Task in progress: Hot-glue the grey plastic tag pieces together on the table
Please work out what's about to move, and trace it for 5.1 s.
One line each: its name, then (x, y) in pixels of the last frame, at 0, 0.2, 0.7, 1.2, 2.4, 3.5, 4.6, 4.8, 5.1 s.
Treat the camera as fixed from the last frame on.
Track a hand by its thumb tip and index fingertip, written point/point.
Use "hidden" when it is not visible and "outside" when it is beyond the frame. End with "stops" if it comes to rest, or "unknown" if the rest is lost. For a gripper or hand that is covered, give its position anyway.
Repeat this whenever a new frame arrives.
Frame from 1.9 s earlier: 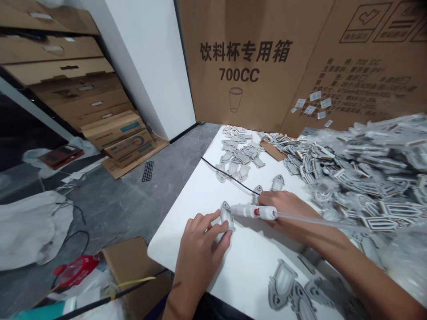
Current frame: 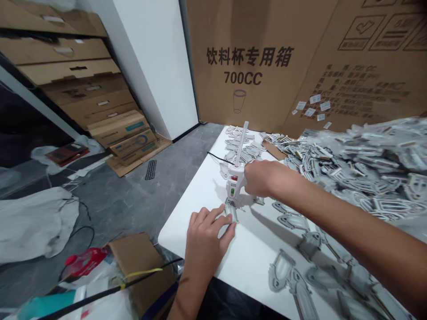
white hot glue gun: (234, 182) (232, 183) (280, 165) (269, 181) (251, 209) (250, 209) (251, 206) (250, 208) (246, 213)
grey plastic tag piece: (231, 211) (231, 212) (228, 216) (220, 212) (224, 216) stops
left hand: (231, 222)/(231, 222) (231, 222)/(231, 224) (232, 226)/(225, 213) (225, 222)/(215, 202) (228, 223)/(228, 215) (228, 223)/(229, 215) (227, 221)/(228, 216) stops
right hand: (251, 187)/(249, 183) (252, 189)/(248, 185) (271, 171)/(275, 183) (265, 190)/(275, 198) (254, 211)/(263, 217) (261, 211)/(263, 216) (256, 207)/(264, 216) (256, 207)/(262, 215) (264, 212)/(261, 215)

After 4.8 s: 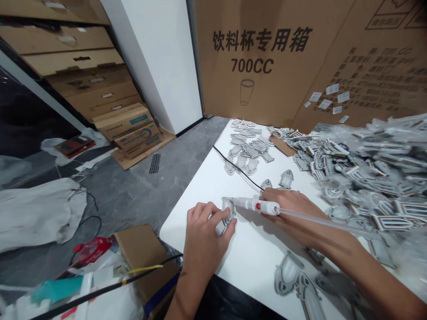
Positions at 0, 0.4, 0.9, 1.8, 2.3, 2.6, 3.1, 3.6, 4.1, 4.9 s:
white hot glue gun: (256, 205) (252, 211) (262, 198) (283, 172) (260, 210) (257, 208) (257, 207) (256, 206) (255, 205) (259, 187)
grey plastic tag piece: (228, 214) (227, 213) (227, 209) (223, 186) stops
grey plastic tag piece: (266, 186) (266, 186) (266, 186) (243, 205) (234, 204) stops
left hand: (231, 219)/(233, 214) (231, 220)/(231, 215) (229, 219)/(231, 213) (245, 223)/(253, 219) (235, 222)/(241, 219) (234, 222)/(242, 219) (234, 222)/(243, 219) (234, 222)/(243, 220) (236, 222)/(241, 222) (235, 222)/(241, 223)
right hand: (262, 205)/(269, 214) (272, 210)/(268, 213) unknown

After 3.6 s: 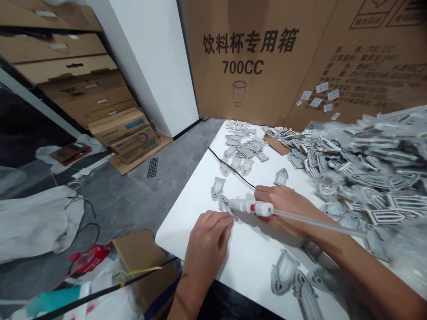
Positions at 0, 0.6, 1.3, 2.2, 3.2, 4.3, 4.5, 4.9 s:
white hot glue gun: (251, 207) (250, 206) (253, 188) (302, 146) (250, 209) (247, 207) stops
grey plastic tag piece: (225, 206) (225, 206) (226, 207) (223, 217) stops
left hand: (229, 225)/(238, 222) (231, 224)/(236, 224) (230, 225)/(236, 225) (222, 225)/(224, 203) (225, 219)/(225, 216) stops
right hand: (264, 210)/(265, 213) (261, 207)/(266, 214) (259, 193)/(270, 206) (284, 155)/(280, 156) (260, 212)/(265, 219) (264, 214)/(266, 218) (267, 214)/(266, 216) (267, 214)/(267, 216)

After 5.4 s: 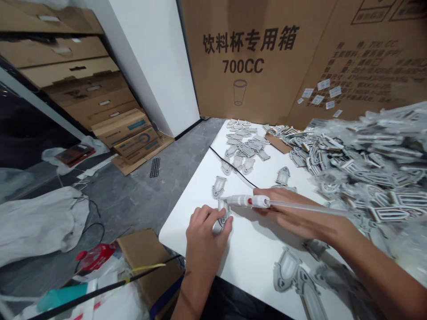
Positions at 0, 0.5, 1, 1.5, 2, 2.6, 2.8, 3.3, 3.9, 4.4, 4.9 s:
white hot glue gun: (249, 201) (250, 200) (249, 201) (249, 187) (334, 129) (407, 100) (395, 100) (390, 99) (262, 189) (257, 213) (252, 220)
grey plastic tag piece: (223, 214) (223, 214) (223, 215) (223, 214) (227, 208) (236, 192) (238, 187) stops
grey plastic tag piece: (283, 175) (283, 175) (283, 175) (283, 175) (283, 175) (283, 175) (285, 173) (272, 179) (229, 216) (222, 217) (222, 215)
left hand: (227, 217)/(227, 215) (227, 217)/(227, 216) (227, 217)/(227, 217) (228, 218)/(229, 215) (229, 219)/(233, 210) (267, 192)/(274, 182) (293, 178)/(285, 172) (277, 184)/(274, 178) (229, 224)/(229, 222) (228, 230)/(225, 224) (229, 226)/(227, 224)
right hand: (269, 214)/(266, 214) (264, 211)/(266, 213) (261, 207)/(266, 215) (253, 197)/(265, 212) (316, 136)/(300, 137) (373, 110)/(359, 108) (367, 112)/(352, 111) (358, 114)/(348, 110) (278, 195)/(267, 194) (269, 214)/(265, 218) (258, 218)/(258, 221)

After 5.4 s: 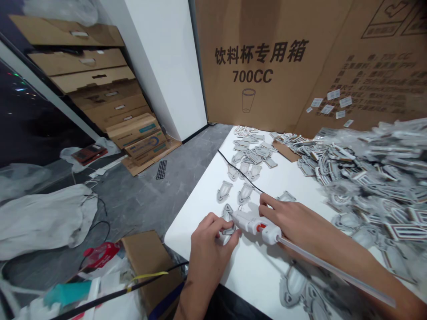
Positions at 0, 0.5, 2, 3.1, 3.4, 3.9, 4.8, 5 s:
white hot glue gun: (258, 227) (258, 224) (309, 159) (264, 210) (259, 220) stops
left hand: (235, 232)/(234, 232) (235, 232)/(235, 232) (241, 238)/(241, 231) (230, 226)/(231, 219) stops
right hand: (272, 226)/(269, 227) (276, 229)/(273, 231) (300, 168)/(303, 172) (280, 215)/(267, 212) (273, 223)/(268, 226) (269, 226)/(270, 230) stops

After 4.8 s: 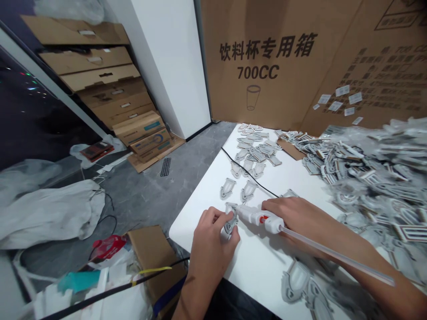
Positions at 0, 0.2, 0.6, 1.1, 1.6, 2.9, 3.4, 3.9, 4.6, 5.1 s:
white hot glue gun: (260, 218) (260, 217) (260, 217) (260, 217) (261, 214) (263, 199) (363, 134) (328, 156) (291, 179) (282, 195)
grey plastic tag piece: (230, 219) (230, 219) (231, 219) (230, 219) (230, 219) (231, 219) (231, 212) (235, 204) stops
grey plastic tag piece: (290, 195) (290, 195) (290, 195) (290, 195) (290, 195) (290, 195) (290, 195) (304, 196) (267, 244) (241, 211)
left hand: (232, 227)/(237, 216) (231, 226)/(237, 216) (232, 227)/(238, 217) (231, 227)/(238, 217) (230, 226)/(236, 216) (231, 227)/(236, 217) (233, 223)/(237, 210) (291, 223)/(299, 208) (257, 250)/(255, 253) (237, 220)/(240, 215)
right hand: (273, 223)/(272, 227) (273, 222)/(274, 226) (277, 223)/(274, 226) (275, 223)/(276, 227) (276, 217)/(275, 222) (280, 207)/(277, 206) (331, 149)/(325, 158) unknown

